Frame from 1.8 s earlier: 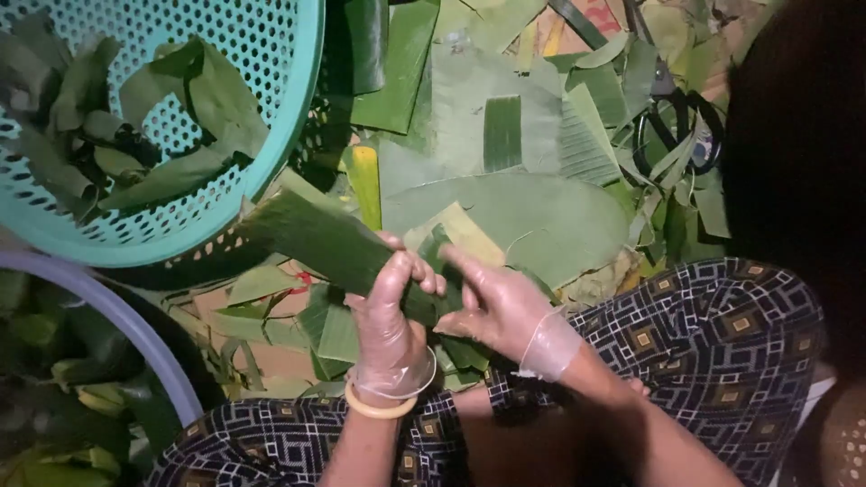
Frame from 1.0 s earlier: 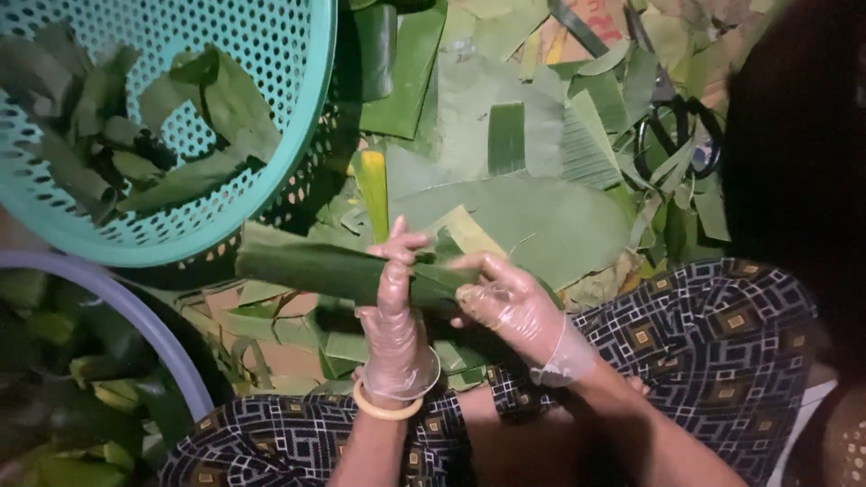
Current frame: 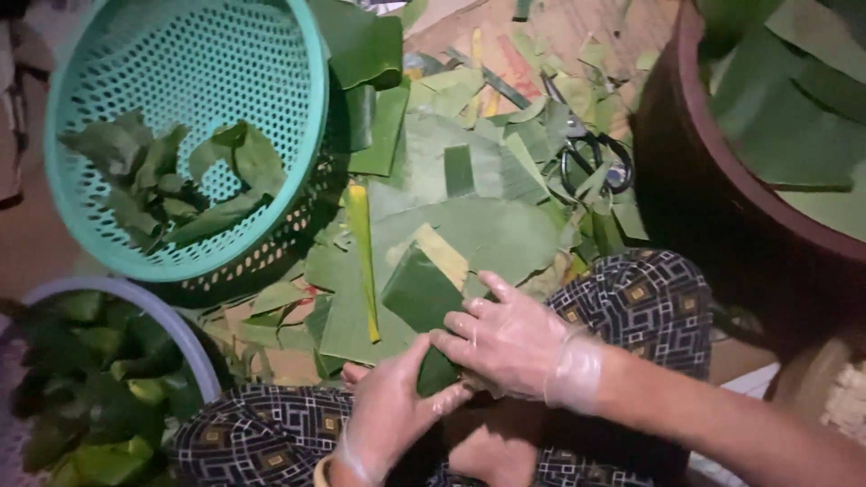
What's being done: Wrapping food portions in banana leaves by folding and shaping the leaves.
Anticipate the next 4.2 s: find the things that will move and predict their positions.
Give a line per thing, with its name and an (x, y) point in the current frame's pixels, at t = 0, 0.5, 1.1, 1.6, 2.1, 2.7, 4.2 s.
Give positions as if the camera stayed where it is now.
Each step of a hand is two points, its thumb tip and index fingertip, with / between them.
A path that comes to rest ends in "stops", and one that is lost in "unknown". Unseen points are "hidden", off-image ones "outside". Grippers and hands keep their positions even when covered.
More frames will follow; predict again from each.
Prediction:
folded banana leaf parcel: (440, 368) (436, 400) (419, 367) (435, 341) (547, 192) (555, 185) (518, 214)
left hand: (465, 395)/(441, 342) (450, 381)/(459, 352) (411, 331)/(415, 305) (414, 323)/(392, 297) (470, 175)/(466, 159) (492, 75)/(483, 89) (399, 269)/(393, 265)
right hand: (468, 366)/(439, 329) (487, 351)/(434, 341) (432, 357)/(430, 305) (445, 375)/(438, 305) (564, 216)/(563, 177) (569, 229)/(565, 184) (530, 220)/(536, 193)

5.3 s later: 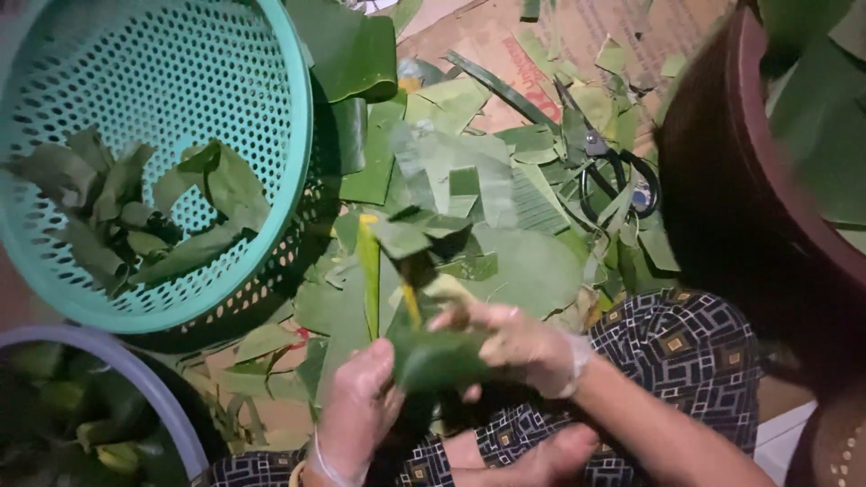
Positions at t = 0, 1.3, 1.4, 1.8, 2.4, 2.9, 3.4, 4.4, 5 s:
folded banana leaf parcel: (440, 360) (433, 376) (428, 390) (522, 236) (424, 366) (443, 286) (433, 304) (431, 319) (430, 327)
thin yellowish tying strip: (409, 300) (417, 291) (444, 313) (442, 294) (454, 295) (434, 319) (445, 297) (441, 306) (438, 343)
left hand: (406, 375)/(412, 357) (403, 347)/(419, 330) (423, 372)/(439, 340) (402, 344)/(406, 324) (423, 362)/(425, 329) (419, 349)/(418, 342) (442, 320)/(447, 322) (404, 309)/(442, 296) (420, 312)/(435, 297)
right hand: (485, 358)/(425, 289) (476, 370)/(420, 304) (469, 392)/(413, 320) (545, 250)/(529, 213) (454, 370)/(413, 319) (459, 298)/(454, 268) (448, 304)/(462, 308) (462, 317)/(452, 302) (455, 338)/(458, 329)

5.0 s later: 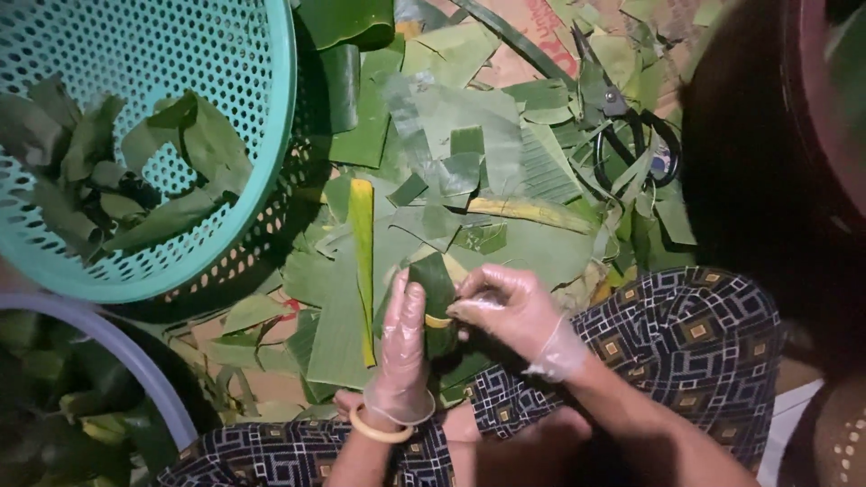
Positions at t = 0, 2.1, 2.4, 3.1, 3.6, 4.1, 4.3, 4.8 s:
dark green banana leaf sheets: hidden (461, 64) (557, 138) (537, 225) (539, 149) (516, 214) (438, 198) (406, 178)
long yellow-green leaf strip: (364, 268) (364, 268) (364, 268) (364, 268) (364, 268) (418, 243) (423, 247) (438, 260)
right hand: (457, 315)/(460, 306) (552, 138)/(539, 125) (626, 167)/(635, 145) (619, 187)/(615, 179) (511, 102)/(564, 6) (504, 184)/(506, 164) (456, 183)/(425, 122) (496, 75)/(500, 114)

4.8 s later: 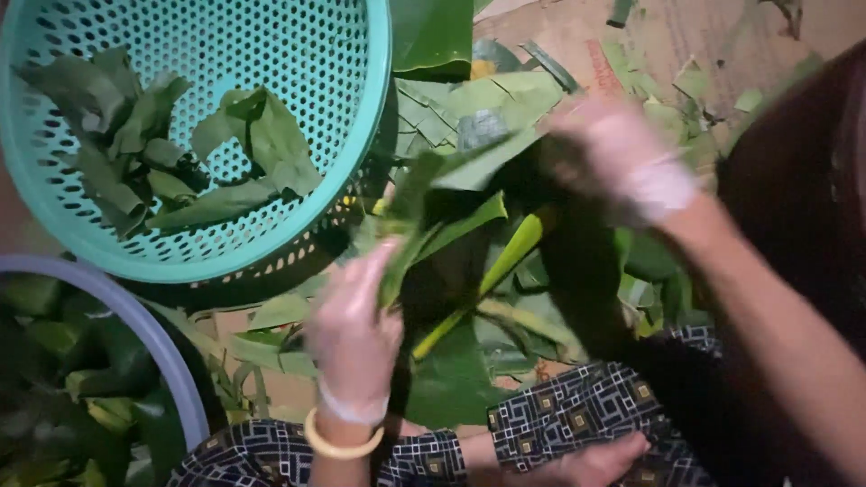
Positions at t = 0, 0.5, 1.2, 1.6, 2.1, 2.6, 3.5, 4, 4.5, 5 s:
large banana leaf wrapper: hidden hidden hidden hidden (474, 167) (425, 202) (465, 248) (553, 252) (507, 234) (507, 234)
small leaf-rolled food portion: (212, 207) (212, 207) (212, 207) (212, 207) (212, 207) (212, 207) (212, 207) (212, 207) (243, 193) (458, 292)
pale rectangular leaf piece: hidden (492, 265) (495, 235) (633, 242) (745, 165) (700, 200) (651, 201) (680, 169) (635, 173) (635, 173)
dark green banana leaf sheets: (460, 203) (646, 190) (646, 190) (646, 190) hidden hidden hidden hidden hidden hidden
left hand: (369, 283)/(392, 238) (476, 398)/(496, 373) (378, 267)/(346, 242) (478, 256)/(480, 222) (448, 193)/(439, 135) (485, 309)/(504, 268) (430, 266)/(444, 237) (438, 364)/(450, 348) (218, 208)/(224, 196) (413, 284)/(410, 244)
right hand: (552, 121)/(550, 156) (628, 311)/(613, 265) (519, 270)/(537, 205) (647, 243)/(665, 205) (740, 207)/(776, 183) (707, 220)/(722, 189) (656, 227)/(663, 191) (690, 225)/(690, 193) (716, 226)/(701, 217) (455, 335)/(463, 248)

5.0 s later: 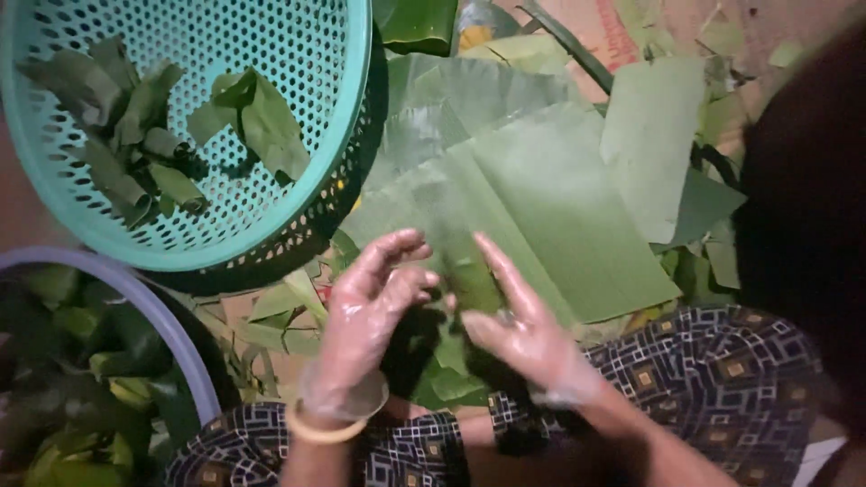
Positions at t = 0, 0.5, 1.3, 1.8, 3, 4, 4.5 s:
large banana leaf wrapper: (521, 216) (534, 239) (527, 228) (520, 230) (487, 257) (454, 288) (384, 327)
small leaf-rolled food portion: (471, 281) (432, 277) (435, 272) (436, 267) hidden hidden hidden
left hand: (418, 278)/(419, 234) (418, 292)/(412, 284) (427, 292)/(422, 287) (432, 307)/(408, 274) (439, 281)/(424, 273) (461, 297)/(428, 280) (409, 350)/(420, 312)
right hand: (466, 326)/(477, 235) (443, 310)/(451, 268) (448, 306)/(456, 273) (455, 317)/(462, 265) (450, 331)/(455, 286) (493, 286)/(501, 286) (522, 371)/(463, 298)

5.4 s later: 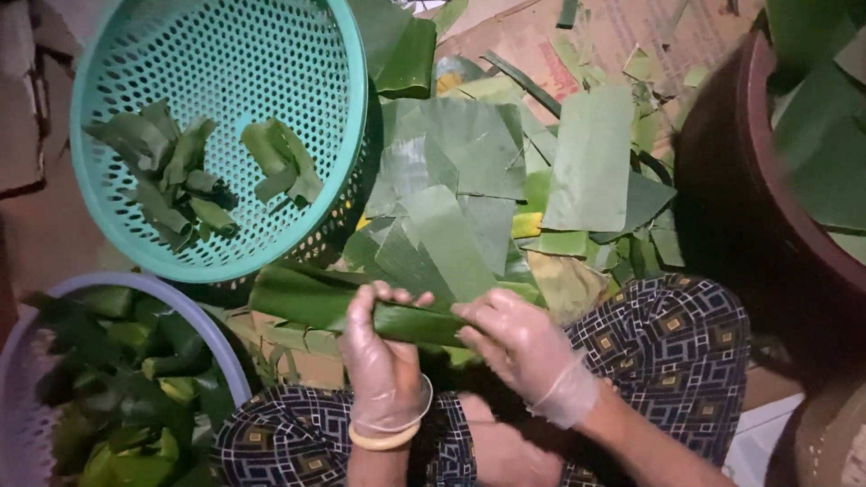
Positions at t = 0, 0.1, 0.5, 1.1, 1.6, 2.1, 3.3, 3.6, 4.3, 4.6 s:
large banana leaf wrapper: (386, 311) (379, 311) (374, 316) (385, 347) (356, 350) (409, 384) (60, 457) (122, 423) hidden hidden
curled banana leaf piece: (280, 160) (280, 160) (280, 160) (280, 160) (280, 160) (280, 160) (280, 160) (280, 160) (270, 159) (227, 121)
left hand: (368, 288)/(379, 297) (361, 289)/(373, 297) (387, 299)/(398, 298) (396, 337)/(413, 329) (389, 347)/(362, 313) (429, 404)/(419, 360) outside (96, 438)/(81, 436) (268, 163)/(252, 176) (234, 157)/(210, 129)
right hand: (466, 333)/(458, 312) (466, 332)/(456, 304) (462, 350)/(456, 307) (459, 345)/(446, 299) (420, 388)/(407, 342) (439, 376)/(403, 356) (371, 402)/(349, 363) (450, 370)/(435, 337) (497, 348)/(482, 316) (505, 306)/(490, 278)

